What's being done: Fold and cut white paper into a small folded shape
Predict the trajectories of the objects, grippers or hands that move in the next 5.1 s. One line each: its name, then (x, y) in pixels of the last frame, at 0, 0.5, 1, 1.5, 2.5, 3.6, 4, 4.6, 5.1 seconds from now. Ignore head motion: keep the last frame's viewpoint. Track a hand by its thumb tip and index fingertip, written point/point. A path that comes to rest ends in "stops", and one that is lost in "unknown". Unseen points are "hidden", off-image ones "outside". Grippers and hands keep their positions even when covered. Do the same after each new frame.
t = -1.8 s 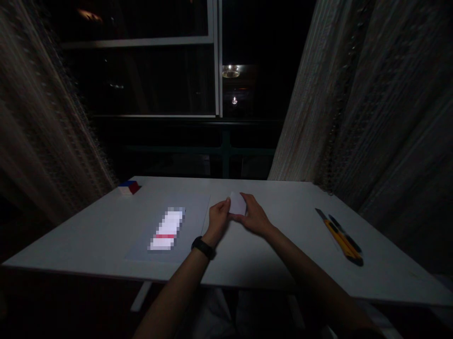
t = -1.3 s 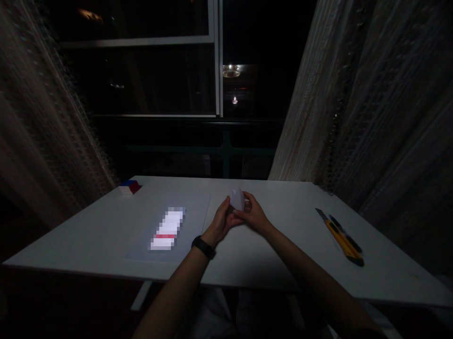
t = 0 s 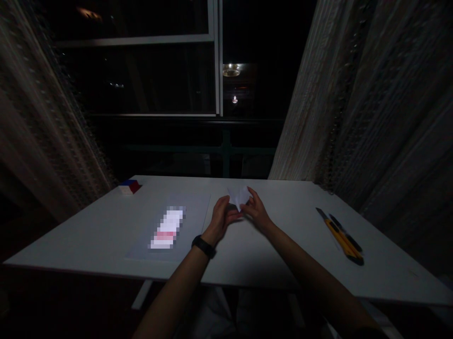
folded white paper: (239, 198) (241, 202) (239, 201) (230, 199) (245, 214) (244, 204) (244, 206) (241, 202) (241, 202)
left hand: (229, 198)/(230, 198) (233, 201)/(232, 198) (231, 200)/(231, 200) (227, 200)/(226, 205) (242, 213)/(241, 214) (243, 211)/(243, 211) (240, 213)/(242, 207) (239, 209)/(240, 209) (239, 209)/(240, 207)
right hand: (242, 206)/(246, 187) (247, 202)/(245, 195) (242, 204)/(239, 200) (236, 214)/(232, 205) (258, 238)/(240, 225) (243, 211)/(247, 213) (241, 208)/(245, 209) (243, 204)/(247, 197) (243, 205)/(245, 199)

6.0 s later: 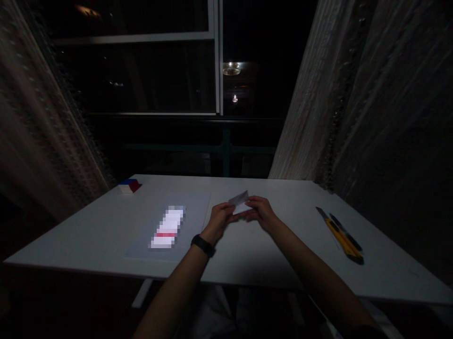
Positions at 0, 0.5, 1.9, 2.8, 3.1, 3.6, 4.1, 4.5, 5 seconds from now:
left hand: (236, 210)/(236, 205) (238, 211)/(238, 206) (231, 205)/(231, 201) (230, 203)/(229, 198) (233, 204)/(232, 201) (236, 211)/(236, 207) stops

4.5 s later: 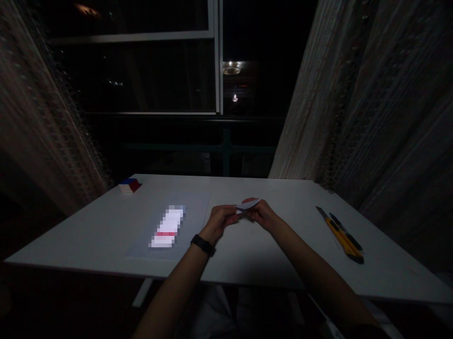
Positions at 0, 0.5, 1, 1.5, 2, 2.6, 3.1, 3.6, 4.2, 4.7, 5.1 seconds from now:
folded white paper: (247, 205) (248, 205) (245, 204) (243, 206) (240, 203) (241, 205) (241, 205) (239, 200) stops
right hand: (248, 206)/(244, 203) (247, 206)/(243, 203) (247, 210)/(243, 203) (246, 210)/(242, 203) (245, 210)/(242, 203) (247, 208)/(244, 205) (246, 209)/(242, 205) (240, 209)/(240, 203) (233, 213)/(236, 205) (237, 206)/(242, 199) (244, 200)/(248, 199)

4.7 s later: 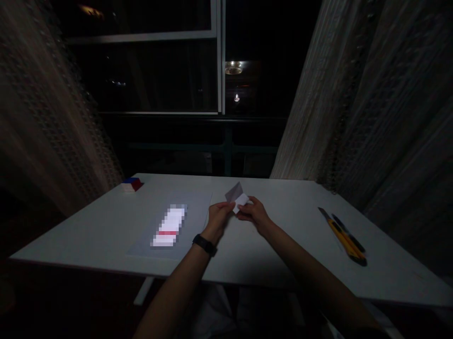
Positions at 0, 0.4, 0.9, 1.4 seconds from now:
right hand: (239, 206)/(243, 200) (246, 200)/(249, 199) (243, 202)/(247, 200) (249, 197)/(248, 202)

